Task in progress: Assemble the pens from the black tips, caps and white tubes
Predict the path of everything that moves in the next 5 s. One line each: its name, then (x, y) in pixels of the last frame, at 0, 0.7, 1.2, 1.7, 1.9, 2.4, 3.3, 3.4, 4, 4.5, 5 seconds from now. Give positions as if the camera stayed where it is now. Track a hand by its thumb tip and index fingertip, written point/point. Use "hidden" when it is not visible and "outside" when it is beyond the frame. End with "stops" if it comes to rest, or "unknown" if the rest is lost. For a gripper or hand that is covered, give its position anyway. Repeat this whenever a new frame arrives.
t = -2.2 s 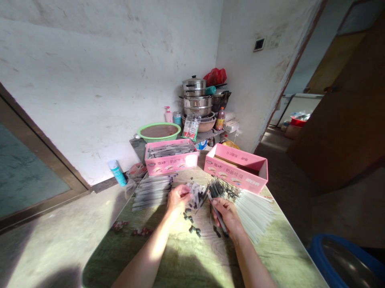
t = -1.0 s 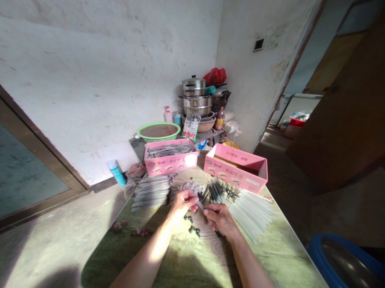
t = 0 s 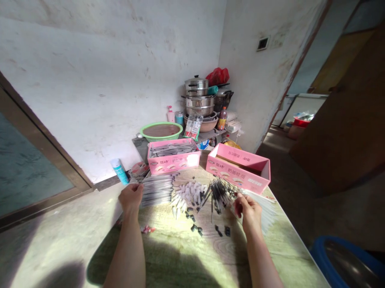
white pen tube: hidden (231, 210) (233, 217) (225, 212) (225, 212) (224, 205) (238, 197) (238, 197) (240, 198) (226, 198) (229, 198)
black pen refill: hidden hidden hidden hidden (205, 197) (204, 198) (206, 206) (206, 206) (202, 198) (209, 198) hidden
right hand: (237, 192)/(237, 203) (234, 215)/(234, 216) (233, 197)/(235, 205) (230, 194)/(232, 203) (230, 194)/(231, 202) (229, 196)/(230, 201) (246, 194)/(250, 199) (247, 194)/(250, 199) (248, 194)/(251, 199) (235, 195)/(237, 197) (236, 195)/(238, 196)

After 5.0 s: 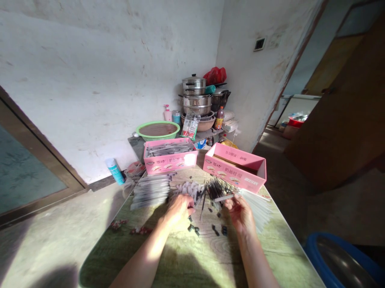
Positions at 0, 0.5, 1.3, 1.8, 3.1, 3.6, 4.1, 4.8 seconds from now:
white pen tube: (226, 198) (219, 197) (217, 198) stops
left hand: (193, 210)/(193, 211) (203, 203)/(200, 202) (205, 203)/(199, 203) (205, 203)/(198, 202) (203, 201)/(198, 206) (199, 199)/(195, 203) (200, 199)/(196, 204) (200, 205)/(199, 205)
right hand: (233, 194)/(234, 195) (227, 194)/(227, 197) (224, 195)/(225, 198) (224, 195)/(224, 197) (223, 195)/(224, 198) (222, 195)/(223, 196) (222, 195)/(223, 197) (223, 194)/(224, 201)

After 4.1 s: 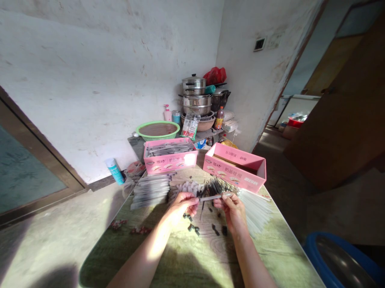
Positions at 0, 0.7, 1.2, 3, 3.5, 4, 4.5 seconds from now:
white pen tube: (215, 198) (216, 199) (216, 199) (222, 202) (219, 201) (209, 208) (207, 209)
translucent white pen cap: hidden hidden hidden hidden (188, 191) (191, 192) (197, 201)
left hand: (200, 199)/(196, 204) (200, 204)/(199, 205) (203, 198)/(197, 207) (184, 196)/(187, 198) (190, 195)/(191, 195) (193, 193)/(193, 193) (199, 199)/(198, 199)
right hand: (222, 195)/(223, 197) (223, 194)/(224, 201) (224, 194)/(225, 201) (223, 194)/(223, 200) (219, 196)/(214, 195) (207, 207)/(206, 208) (207, 209)/(206, 210)

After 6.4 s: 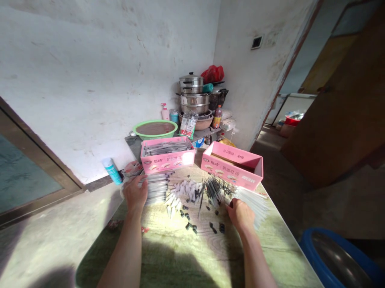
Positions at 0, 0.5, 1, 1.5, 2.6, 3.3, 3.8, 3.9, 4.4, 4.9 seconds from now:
white pen tube: (230, 205) (230, 213) (220, 203) (226, 195) (214, 196) (224, 197) (223, 196) (222, 196) (216, 196) (214, 197)
left hand: (145, 181)/(146, 177) (202, 211)/(200, 212) (194, 209)/(195, 212) (192, 203)/(189, 203) (195, 196)/(195, 193) (188, 202)/(190, 201) (187, 199)/(191, 199) (190, 199)/(192, 199) (199, 200)/(198, 198) (201, 202)/(197, 201)
right hand: (228, 207)/(229, 209) (229, 193)/(231, 201) (226, 192)/(226, 196) (237, 191)/(240, 194) (224, 193)/(226, 194) (231, 192)/(234, 194) (230, 191)/(232, 194) (229, 191)/(231, 195) (225, 191)/(228, 194) (224, 191)/(226, 194)

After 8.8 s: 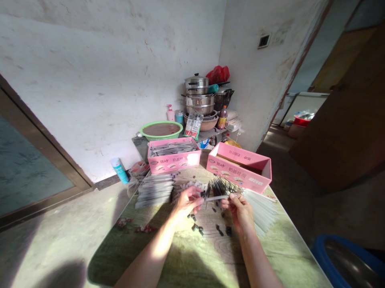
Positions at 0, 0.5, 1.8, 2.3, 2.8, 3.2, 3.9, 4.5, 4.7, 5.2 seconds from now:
white pen tube: (218, 198) (219, 198) (225, 206) (222, 209) (222, 211) (213, 211) (211, 210) (211, 210) (211, 209) (168, 181)
translucent white pen cap: hidden hidden hidden hidden (195, 194) (196, 191) (201, 199) (203, 201) (203, 200) hidden
left hand: (206, 200)/(202, 197) (206, 198)/(201, 204) (195, 203)/(200, 201) (192, 203)/(199, 203) (193, 200)/(198, 200) (200, 193)/(196, 193) (204, 198)/(198, 197) (208, 200)/(201, 197) (209, 200)/(202, 195) (176, 181)/(174, 178)
right hand: (230, 194)/(232, 197) (229, 194)/(231, 197) (227, 195)/(224, 194) (222, 197)/(218, 198) (218, 199)/(212, 203) (211, 209)/(205, 209) (209, 210)/(203, 210) (209, 209)/(206, 213) (209, 207)/(205, 209) (214, 202)/(209, 196)

